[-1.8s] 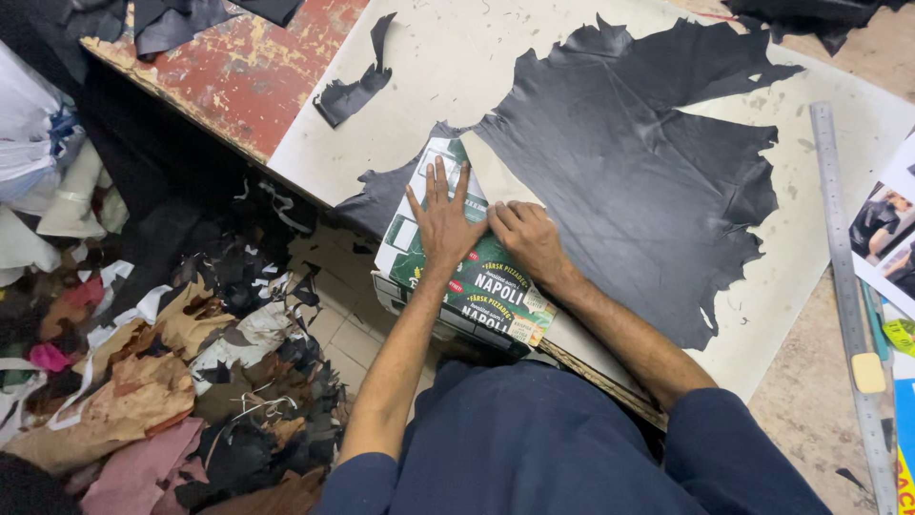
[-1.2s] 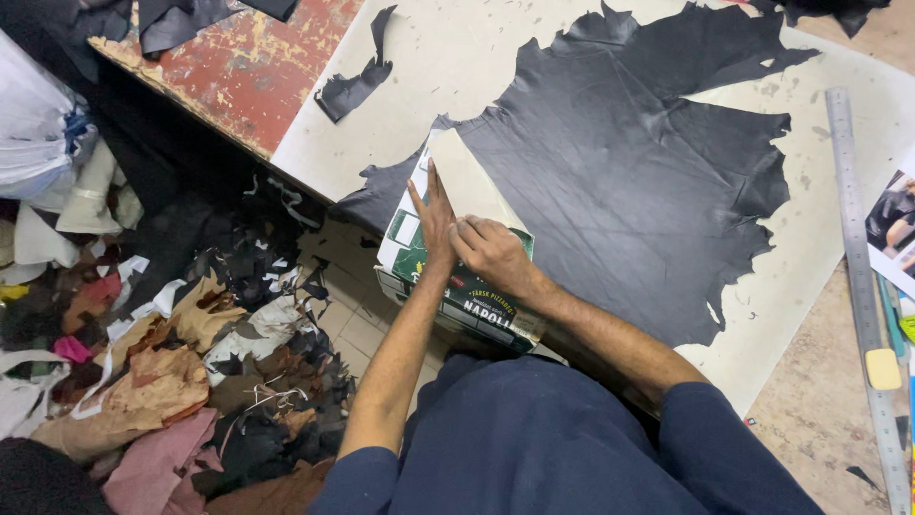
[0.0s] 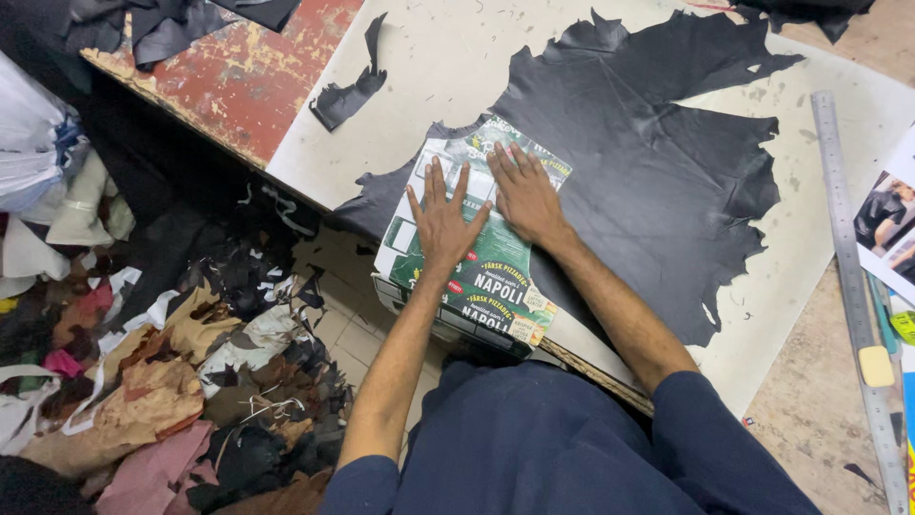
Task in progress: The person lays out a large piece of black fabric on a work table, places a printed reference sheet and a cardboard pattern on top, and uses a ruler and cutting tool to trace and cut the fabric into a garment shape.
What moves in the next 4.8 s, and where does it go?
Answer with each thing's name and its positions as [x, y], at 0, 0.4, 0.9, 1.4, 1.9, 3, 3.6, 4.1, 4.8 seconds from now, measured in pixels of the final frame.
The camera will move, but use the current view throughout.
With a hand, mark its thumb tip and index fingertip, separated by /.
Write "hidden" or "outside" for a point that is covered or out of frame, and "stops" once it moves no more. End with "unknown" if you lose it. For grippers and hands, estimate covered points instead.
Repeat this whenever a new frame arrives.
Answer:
yellow tailor's chalk: [875, 366] [875, 366] [869, 359] [768, 302] [544, 262] hidden hidden [492, 143] [425, 131]
left hand: [493, 203]/[466, 161] [488, 209]/[459, 164] [488, 209]/[456, 168] [505, 214]/[467, 166] [511, 215]/[478, 168] [523, 212]/[490, 166] [530, 217]/[494, 167] stops
right hand: [493, 192]/[488, 150] [482, 174]/[488, 128] [857, 358]/[902, 337] [764, 307]/[780, 299] [549, 270]/[562, 243] [435, 218]/[415, 214] [485, 101]/[464, 97] [524, 150]/[526, 132] [463, 141]/[442, 125]

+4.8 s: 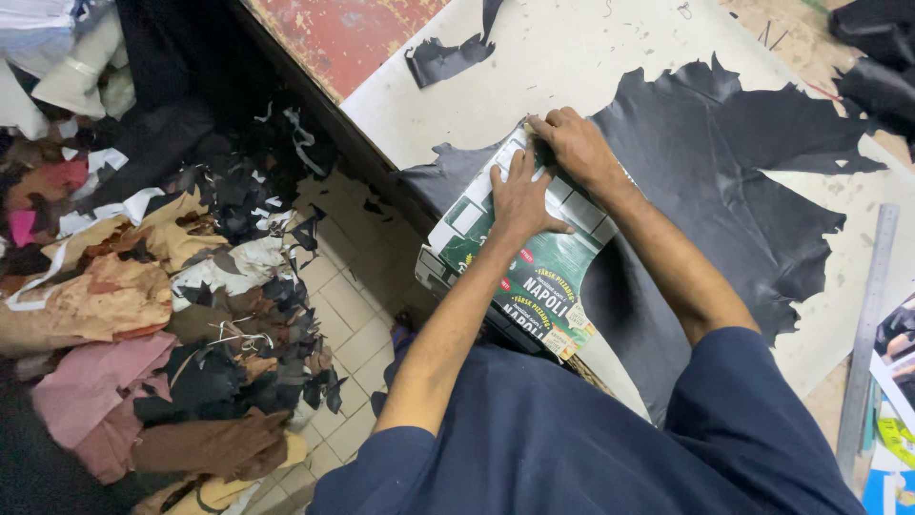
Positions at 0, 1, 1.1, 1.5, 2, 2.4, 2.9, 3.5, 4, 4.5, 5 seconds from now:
yellow tailor's chalk: [532, 123] [636, 200] [641, 229] [626, 239] [614, 249] [586, 298] [594, 279] [633, 231] [604, 321] [648, 316] [648, 316]
left hand: [568, 234]/[551, 168] [563, 232]/[553, 152] [562, 230]/[559, 158] [548, 223]/[598, 205] [555, 296]/[607, 212] [561, 297]/[613, 215] [560, 298]/[612, 214] [560, 296]/[613, 214] [559, 295]/[610, 211] [550, 290]/[584, 188] [531, 292]/[468, 230]
right hand: [540, 138]/[525, 115] [629, 207]/[641, 176] [631, 231]/[647, 207] [621, 234]/[637, 223] [613, 248]/[628, 242] [584, 317]/[589, 303] [588, 283]/[608, 268] [629, 231]/[649, 222] [606, 325]/[609, 314] [581, 274]/[580, 231] [551, 244]/[570, 204]

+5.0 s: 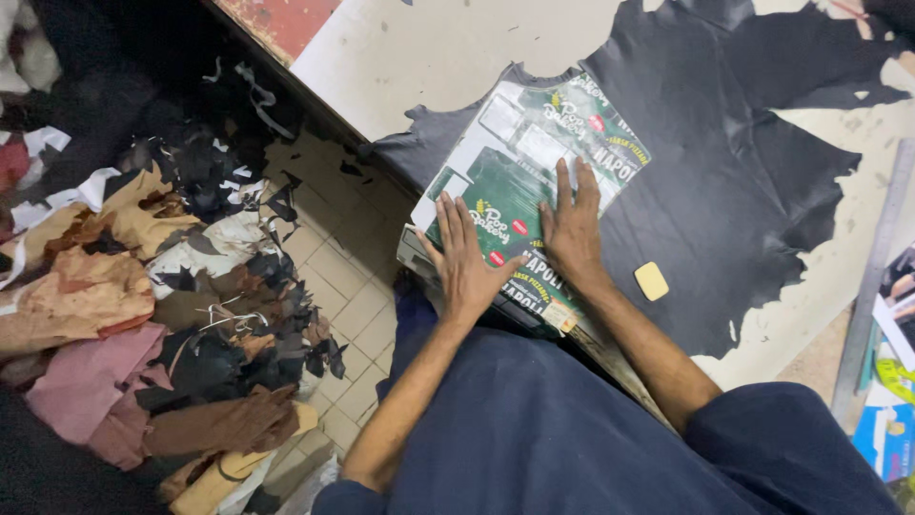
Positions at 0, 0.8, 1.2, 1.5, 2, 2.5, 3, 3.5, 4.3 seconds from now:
left hand: [525, 258]/[453, 198] [526, 270]/[460, 208] [529, 266]/[438, 197] [531, 266]/[445, 198] [509, 254]/[437, 191] [511, 256]/[439, 181] [525, 234]/[520, 127] [526, 251]/[525, 139] [536, 254]/[528, 139]
right hand: [544, 205]/[562, 160] [406, 123]/[420, 61] [533, 227]/[553, 172] [479, 188]/[495, 129] [399, 118]/[421, 51] [526, 209]/[550, 157] [548, 190]/[565, 142] [510, 76]/[513, 17] [517, 81]/[534, 14]

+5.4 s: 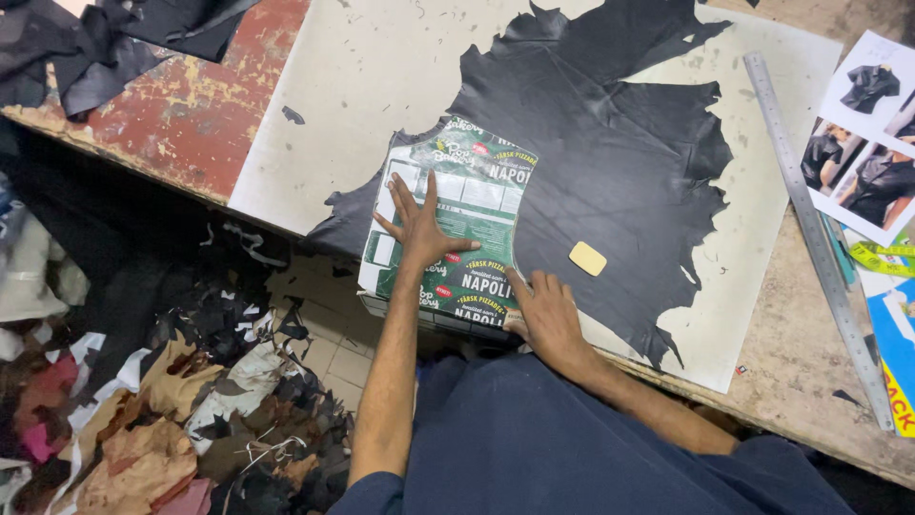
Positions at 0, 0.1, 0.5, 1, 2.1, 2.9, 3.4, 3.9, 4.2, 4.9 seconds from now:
green printed cardboard pattern: [448, 229] [449, 229] [397, 207] hidden hidden outside stops
yellow tailor's chalk: [588, 259] [588, 259] [588, 259] [588, 259] [600, 258] [787, 319] [780, 317] stops
long steel ruler: [815, 240] [815, 240] [815, 240] [815, 240] [815, 240] [815, 240] [815, 240] [803, 233] [807, 237] [600, 191]
left hand: [481, 251]/[427, 173] [478, 240]/[421, 170] [304, 230]/[271, 219] [306, 334]/[290, 327] [330, 247]/[289, 239] [345, 257]/[340, 230] [328, 257]/[326, 227] [340, 253]/[309, 234] [512, 318]/[512, 295] [486, 284]/[467, 263]
right hand: [507, 328]/[511, 268] [506, 321]/[515, 258] [425, 331]/[407, 298] unknown

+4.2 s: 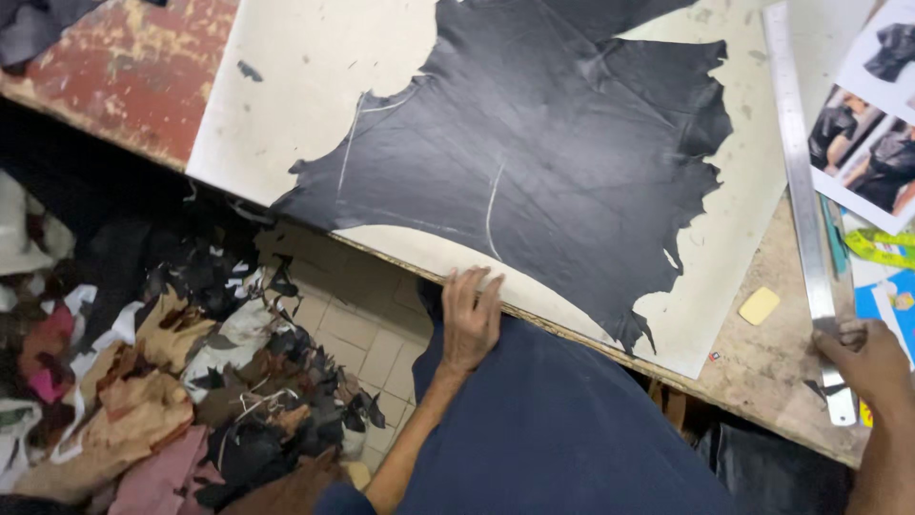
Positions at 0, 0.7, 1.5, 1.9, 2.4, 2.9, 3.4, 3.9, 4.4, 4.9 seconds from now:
long steel ruler: [806, 215] [590, 160] [487, 250] [482, 249] [482, 252] [487, 254] [499, 256] [499, 250] [507, 245] [510, 236]
teal utility knife: [835, 240] [835, 240] [835, 240] [835, 240] [835, 240] [835, 240] [835, 240] [815, 209] [809, 217] [528, 200]
left hand: [489, 293]/[489, 271] [462, 260]/[443, 237] [393, 222]/[347, 208] [387, 217]/[336, 201] [417, 227]/[332, 201] [416, 229]/[331, 203] [414, 227]/[330, 203] [412, 227]/[328, 201] [423, 221]/[337, 197] [439, 216]/[351, 194]
right hand: [810, 329]/[846, 333] [717, 287]/[719, 278] [602, 279]/[600, 269] [594, 277]/[595, 271] [588, 279]/[591, 272] [607, 299]/[606, 277] [642, 282]/[641, 267] [799, 241]/[810, 227] [810, 237]/[828, 234] [545, 205]/[535, 174]

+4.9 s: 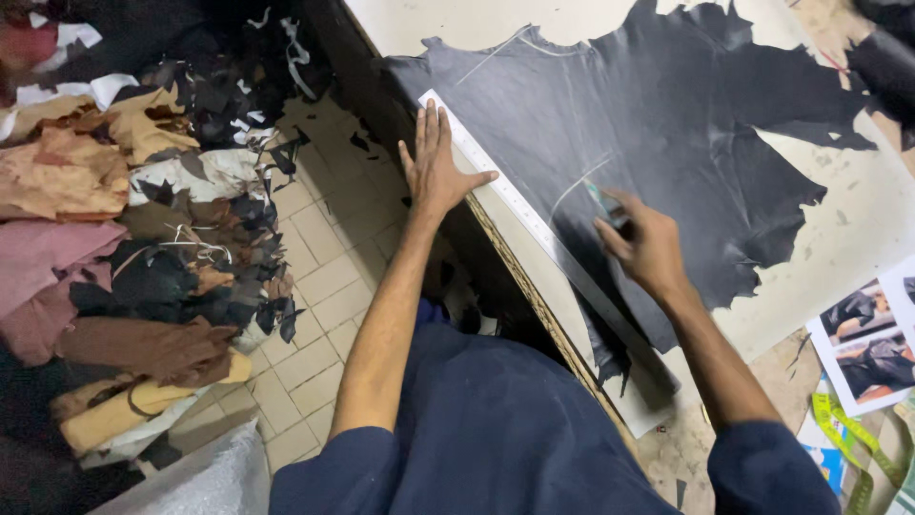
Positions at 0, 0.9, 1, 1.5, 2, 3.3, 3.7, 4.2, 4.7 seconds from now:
long steel ruler: [543, 237] [545, 239] [543, 238] [539, 243] [539, 238] [451, 248] [433, 165] [431, 145] [437, 140]
teal utility knife: [606, 205] [457, 107] [455, 107] [517, 184] [569, 248] [464, 351] [386, 217] [373, 195] [374, 192]
left hand: [496, 180]/[438, 108] [498, 191]/[443, 111] [499, 192]/[441, 112] [498, 195]/[436, 109] [493, 188]/[431, 106] [425, 172]/[445, 101] [488, 103]/[530, 54] [487, 96]/[530, 55] [490, 95]/[532, 57]
right hand: [600, 226]/[610, 195] [461, 120]/[449, 96] [458, 118]/[447, 95] [523, 198]/[506, 173] [577, 261]/[558, 234] [450, 356]/[453, 357] [378, 219]/[376, 231] [371, 192]/[381, 202] [372, 188]/[381, 197]

